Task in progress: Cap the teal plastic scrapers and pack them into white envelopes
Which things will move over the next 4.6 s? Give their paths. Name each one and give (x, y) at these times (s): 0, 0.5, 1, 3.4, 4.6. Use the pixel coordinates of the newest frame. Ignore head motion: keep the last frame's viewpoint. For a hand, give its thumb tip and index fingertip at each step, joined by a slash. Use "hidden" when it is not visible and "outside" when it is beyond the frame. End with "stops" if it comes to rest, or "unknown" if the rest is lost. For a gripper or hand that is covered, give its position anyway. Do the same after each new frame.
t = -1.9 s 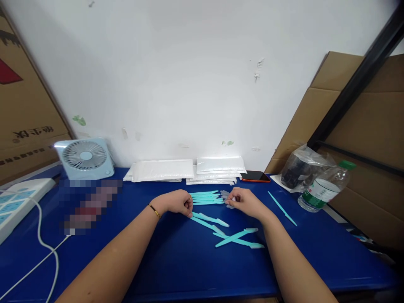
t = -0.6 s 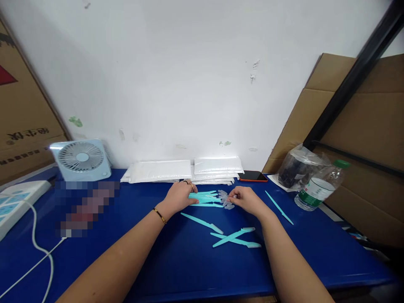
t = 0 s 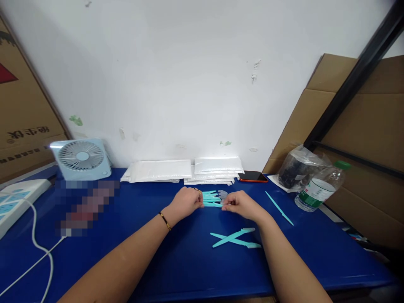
teal plastic scraper: (234, 236) (233, 236) (212, 206) hidden hidden
left hand: (202, 205)/(200, 205) (227, 240)/(221, 231) (203, 210)/(201, 208) (194, 196)/(196, 198) (194, 195)/(194, 199)
right hand: (222, 207)/(224, 209) (247, 234)/(243, 226) (231, 208)/(233, 205) (247, 182)/(246, 178) (224, 190)/(222, 187)

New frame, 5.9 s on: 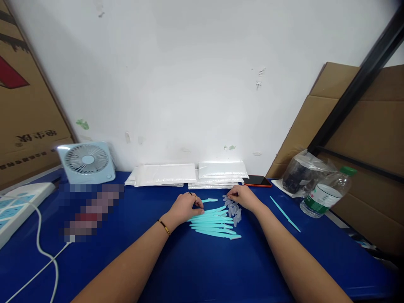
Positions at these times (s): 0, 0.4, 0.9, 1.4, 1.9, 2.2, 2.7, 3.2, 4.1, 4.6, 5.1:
teal plastic scraper: (213, 210) (211, 209) (208, 204) (206, 200) (207, 202) (207, 200) (206, 199) (206, 199) hidden hidden hidden
teal plastic scraper: hidden hidden hidden hidden hidden hidden (209, 211) (210, 206) (204, 199) (204, 201) (207, 197)
clear plastic cap: hidden (230, 201) (220, 202) (222, 202) (219, 201) (217, 200) hidden hidden hidden hidden hidden
clear plastic cap: hidden hidden hidden hidden hidden hidden (224, 204) (225, 200) (220, 197) (216, 200) hidden
left hand: (203, 211)/(203, 209) (201, 210)/(199, 209) (199, 205)/(198, 205) (197, 201)/(194, 205) (195, 203)/(195, 206) (198, 200)/(199, 200) (199, 205)/(198, 210) (200, 207)/(197, 211) (193, 198)/(192, 201) (196, 198)/(195, 203) (205, 213)/(202, 211)
right hand: (230, 197)/(226, 198) (234, 202)/(231, 203) (221, 202)/(219, 202) (227, 203)/(224, 203) (226, 201)/(222, 202) (221, 198)/(217, 200) (228, 204)/(225, 205) (230, 202)/(229, 203) (229, 199)/(227, 202) (225, 202)/(222, 205) (227, 209)/(225, 209)

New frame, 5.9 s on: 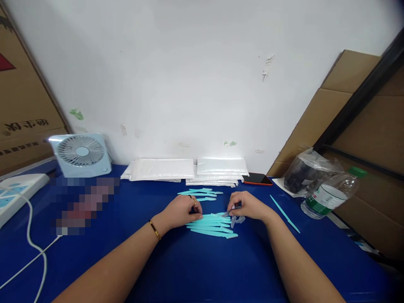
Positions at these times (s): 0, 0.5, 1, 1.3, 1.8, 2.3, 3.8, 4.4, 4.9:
teal plastic scraper: (212, 215) (212, 214) (207, 207) (203, 201) hidden hidden hidden hidden hidden
teal plastic scraper: hidden hidden hidden hidden hidden hidden (215, 221) (209, 204) (208, 201)
clear plastic cap: (226, 214) (225, 211) (216, 206) (218, 204) hidden hidden hidden hidden hidden
left hand: (202, 216)/(202, 216) (201, 216)/(201, 217) (199, 207)/(198, 209) (194, 200)/(196, 197) (201, 214)/(200, 217) (197, 209)/(201, 203) (204, 222)/(202, 223) (196, 205)/(196, 208) (199, 202)/(200, 198)
right hand: (231, 214)/(230, 213) (225, 212)/(224, 211) (218, 206)/(216, 207) (227, 205)/(224, 205) (224, 202)/(224, 202) (235, 202)/(233, 204) (235, 208)/(234, 208) (228, 205)/(225, 206) (225, 200)/(222, 201)

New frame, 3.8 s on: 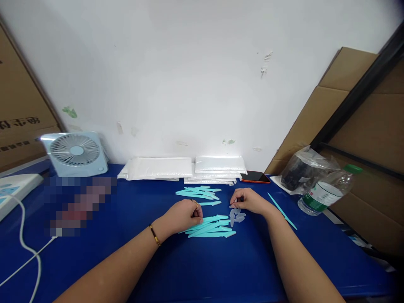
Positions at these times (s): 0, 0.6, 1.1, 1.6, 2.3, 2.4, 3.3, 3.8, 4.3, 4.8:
teal plastic scraper: (213, 219) (208, 203) (206, 200) hidden hidden hidden hidden hidden hidden hidden
teal plastic scraper: hidden (200, 224) (200, 224) (206, 207) (207, 196) (207, 196) hidden hidden hidden hidden
teal plastic scraper: hidden hidden hidden hidden hidden hidden (215, 222) (209, 194) (208, 195) hidden
clear plastic cap: hidden hidden hidden (226, 207) (218, 191) (217, 192) hidden hidden hidden hidden
clear plastic cap: hidden hidden hidden hidden hidden hidden (231, 223) (224, 187) (222, 190) hidden
left hand: (202, 221)/(200, 222) (194, 204)/(194, 207) (197, 200)/(198, 197) (199, 209)/(197, 209) (198, 201)/(196, 203) (198, 202)/(196, 204) (205, 223)/(202, 224) (200, 202)/(197, 205) (199, 201)/(196, 205) (201, 207)/(200, 204)
right hand: (233, 206)/(232, 206) (226, 203)/(223, 204) (223, 199)/(220, 199) (228, 208)/(228, 207) (224, 190)/(223, 191) (223, 191)/(222, 191) (235, 227)/(231, 222) (229, 186)/(231, 186) (226, 188)/(228, 189) (238, 208)/(237, 205)

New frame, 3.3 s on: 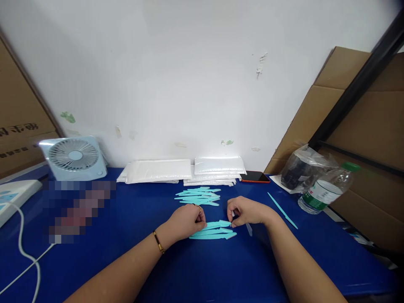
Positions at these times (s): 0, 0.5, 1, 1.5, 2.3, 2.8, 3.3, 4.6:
teal plastic scraper: (215, 224) (208, 196) (207, 197) hidden hidden hidden hidden hidden
teal plastic scraper: hidden (207, 228) (207, 228) (207, 228) (211, 213) (210, 210) (211, 207) hidden
teal plastic scraper: hidden hidden hidden hidden (209, 232) (209, 232) (209, 232) (214, 214)
clear plastic cap: (232, 224) (223, 188) (222, 191) hidden hidden hidden hidden hidden
left hand: (205, 225)/(203, 226) (200, 204)/(196, 207) (199, 203)/(196, 207) (201, 209)/(200, 206) (201, 212)/(199, 214) (205, 209)/(204, 211) (206, 211)/(204, 212) (204, 215)/(202, 216)
right hand: (235, 229)/(231, 223) (228, 187)/(230, 187) (226, 189)/(228, 190) (238, 208)/(237, 206) (229, 212)/(227, 211) (224, 210)/(220, 210) (223, 211)/(222, 210) (230, 215)/(226, 216)

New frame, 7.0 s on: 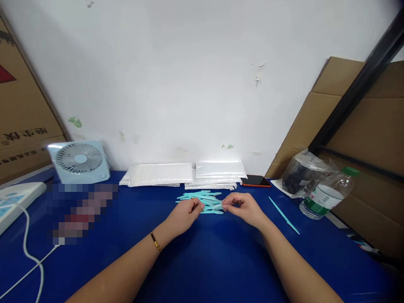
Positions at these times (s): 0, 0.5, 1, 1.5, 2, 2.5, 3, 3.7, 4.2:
bunch of teal scrapers: (205, 200) (209, 201) (215, 204) (216, 200) (213, 204) (217, 209) (245, 188) (236, 191) (244, 190)
white padded envelope: (220, 169) (220, 169) (220, 169) (220, 169) (220, 169) (220, 169) (220, 169) (209, 200) (204, 220)
left hand: (205, 205)/(202, 214) (205, 214)/(200, 191) (206, 215)/(204, 209) (220, 208)/(220, 205) (218, 209)/(222, 206) (229, 237)/(213, 234) (183, 177)/(186, 185) (199, 206)/(206, 203) (189, 200)/(210, 195)
right hand: (224, 206)/(223, 207) (219, 215)/(218, 190) (220, 217)/(216, 196) (216, 186)/(211, 185) (201, 210)/(204, 189) (214, 226)/(204, 200) (238, 179)/(237, 186) (222, 194)/(228, 196) (231, 188)/(232, 190)

